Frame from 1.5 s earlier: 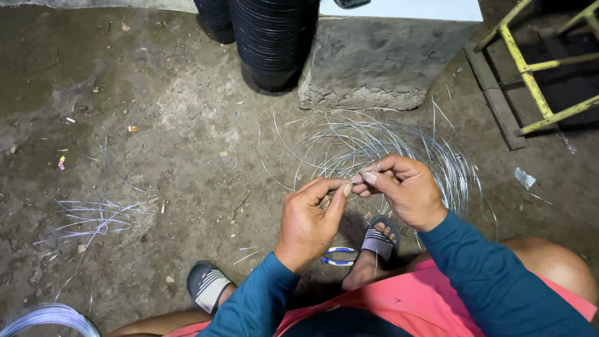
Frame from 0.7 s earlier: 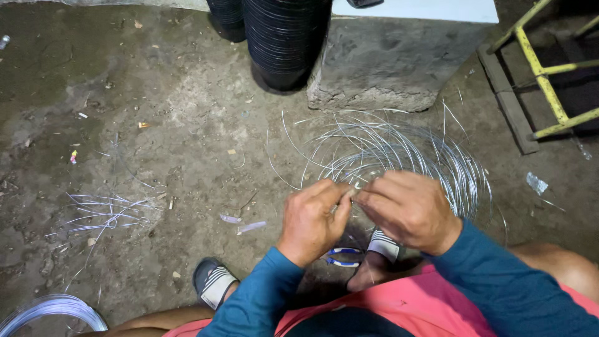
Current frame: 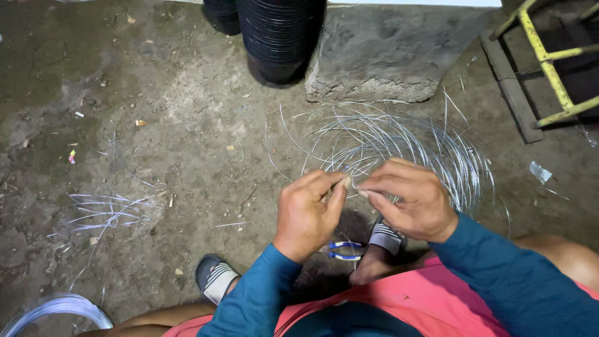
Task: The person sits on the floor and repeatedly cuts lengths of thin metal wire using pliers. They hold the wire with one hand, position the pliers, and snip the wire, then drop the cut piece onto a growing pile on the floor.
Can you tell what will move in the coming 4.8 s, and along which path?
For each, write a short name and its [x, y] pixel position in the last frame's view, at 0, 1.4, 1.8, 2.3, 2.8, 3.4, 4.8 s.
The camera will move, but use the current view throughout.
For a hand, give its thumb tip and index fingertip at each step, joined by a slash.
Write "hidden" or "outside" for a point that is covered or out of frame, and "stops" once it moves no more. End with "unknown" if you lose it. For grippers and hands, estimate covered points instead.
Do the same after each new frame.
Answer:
twisted thin metal wire strands: [352, 187] [354, 189] [350, 188] [346, 187] [371, 193] [370, 201] [355, 189]
left hand: [346, 183]/[344, 176] [345, 199]/[350, 187] [343, 190]/[344, 183] [338, 189]/[341, 179] [363, 208]/[369, 200] [362, 213]/[363, 207] [348, 194]/[349, 185]
right hand: [370, 197]/[362, 187] [369, 182]/[365, 178] [361, 186]/[355, 189] [359, 182]/[356, 178] [369, 174]/[363, 176] [383, 192]/[369, 189] [364, 197]/[364, 181]

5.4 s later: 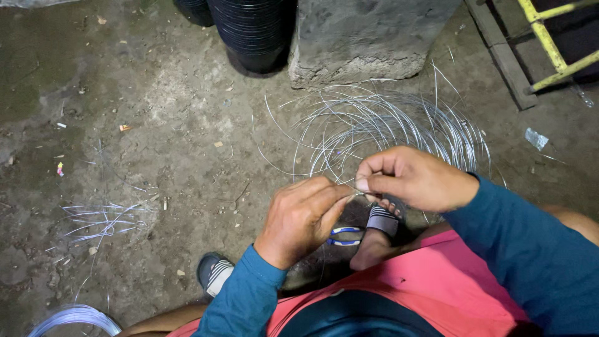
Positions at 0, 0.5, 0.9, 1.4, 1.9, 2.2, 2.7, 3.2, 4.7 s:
twisted thin metal wire strands: [356, 191] [347, 184] [351, 187] [344, 183] [351, 184] [355, 190] [356, 190] [352, 186] [313, 130]
left hand: [346, 204]/[350, 193] [338, 192]/[339, 185] [338, 199]/[345, 187] [336, 188]/[337, 181] [343, 192]/[344, 184] [348, 200]/[350, 189] [345, 205]/[349, 191] [343, 201]/[346, 189] [273, 153]/[203, 144]
right hand: [361, 186]/[365, 198] [361, 192]/[357, 176] [361, 197]/[360, 192] [357, 197]/[356, 180] [362, 189]/[363, 184] [362, 189]/[362, 198] [366, 191]/[367, 196] [360, 189]/[362, 195] [364, 147]/[367, 149]

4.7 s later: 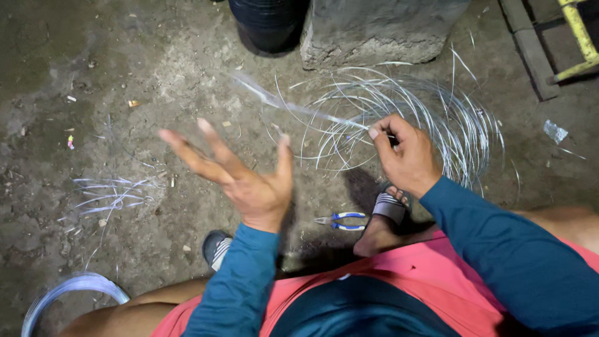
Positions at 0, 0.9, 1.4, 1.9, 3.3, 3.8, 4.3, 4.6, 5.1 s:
twisted thin metal wire strands: [323, 116] [255, 138] [249, 130] [239, 142] [256, 178] [255, 176] [261, 154] [263, 157] [267, 168]
blue and white handled pliers: [343, 221] [328, 229] [326, 233] [277, 214] [238, 236] [250, 231] [239, 239] [243, 239] [246, 238]
left hand: [282, 138]/[209, 126] [274, 189]/[272, 186] [240, 201]/[236, 194] [228, 208]/[221, 202] [254, 217]/[249, 208] [249, 214]/[239, 201] [245, 213]/[243, 204] [248, 210]/[250, 206] [251, 206]/[259, 203]
right hand: [376, 135]/[379, 138] [330, 225]/[330, 212] [342, 233]/[336, 217] [302, 218]/[314, 217] [291, 226]/[307, 224] [291, 231]/[311, 229] [289, 234]/[283, 211] [289, 232]/[288, 216] [287, 234]/[287, 222]

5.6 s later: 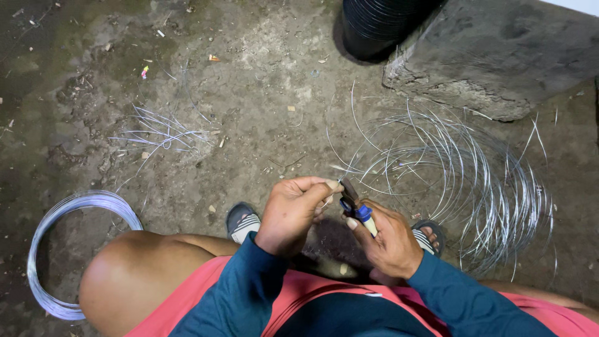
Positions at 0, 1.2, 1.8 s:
twisted thin metal wire strands: [354, 161] [349, 158] [337, 146]
blue and white handled pliers: [358, 208] [362, 200] [372, 191]
left hand: [333, 187]/[340, 190] [332, 185]/[340, 184] [345, 190]/[355, 192]
right hand: [349, 222]/[355, 216] [358, 216]/[358, 210] [353, 215]/[368, 218]

